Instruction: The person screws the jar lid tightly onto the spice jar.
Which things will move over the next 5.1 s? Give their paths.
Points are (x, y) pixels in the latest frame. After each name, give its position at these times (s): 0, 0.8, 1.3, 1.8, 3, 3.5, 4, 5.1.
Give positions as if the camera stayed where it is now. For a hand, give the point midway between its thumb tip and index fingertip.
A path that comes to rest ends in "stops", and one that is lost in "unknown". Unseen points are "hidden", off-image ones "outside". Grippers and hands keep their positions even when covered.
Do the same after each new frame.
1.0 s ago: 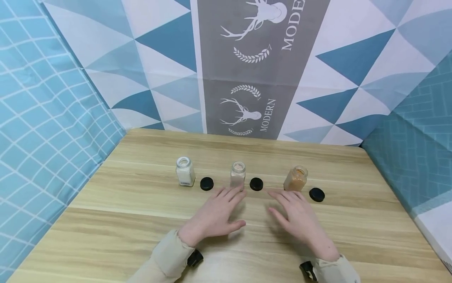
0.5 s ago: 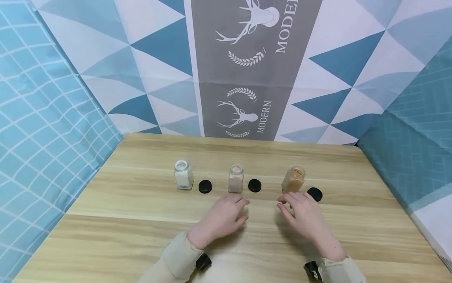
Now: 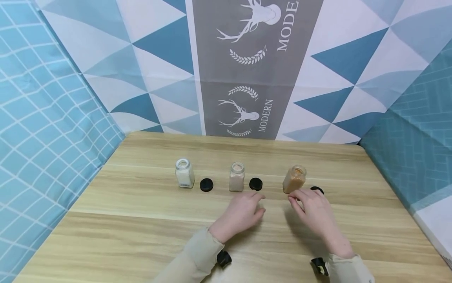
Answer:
black round jar lid: (318, 189) (318, 189) (318, 189) (318, 189) (317, 190) (318, 189) (316, 183) (312, 167)
left hand: (261, 204) (275, 192) (279, 183) (280, 181) (286, 182) stops
right hand: (287, 201) (300, 197) (308, 191) (315, 190) (316, 193) (317, 189) (315, 182) (313, 167)

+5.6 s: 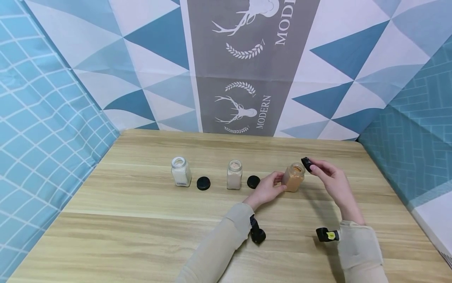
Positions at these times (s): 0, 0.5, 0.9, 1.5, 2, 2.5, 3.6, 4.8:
black round jar lid: (307, 164) (304, 163) (300, 164) (298, 167) stops
right hand: (308, 164) (305, 164) (301, 166) (296, 169) (295, 169) (296, 171) (300, 169) (301, 169)

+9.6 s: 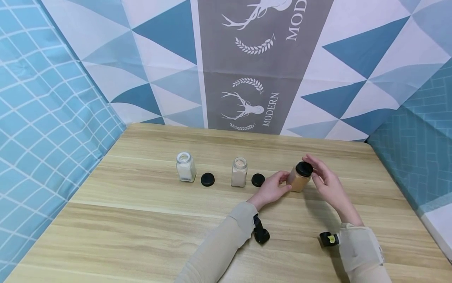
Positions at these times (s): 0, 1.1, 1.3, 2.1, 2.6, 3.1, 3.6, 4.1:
left hand: (289, 181) (289, 180) (290, 181) (289, 181) (290, 179) (284, 179) (284, 189) (271, 194)
right hand: (307, 164) (305, 169) (306, 169) (305, 170) (307, 171) (303, 169) (294, 166) (274, 168)

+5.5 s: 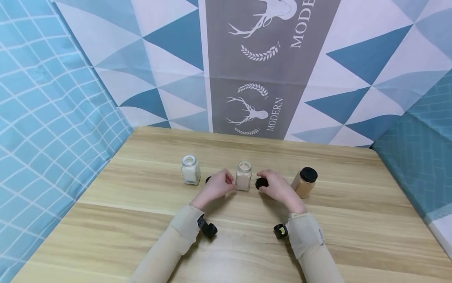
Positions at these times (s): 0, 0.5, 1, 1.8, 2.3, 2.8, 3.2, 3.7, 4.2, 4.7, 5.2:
black round jar lid: (261, 184) (261, 184) (263, 183) (262, 171) (257, 165) (249, 160) (245, 163) stops
right hand: (255, 182) (256, 183) (258, 182) (258, 169) (255, 163) (247, 159) (240, 163) (240, 166) stops

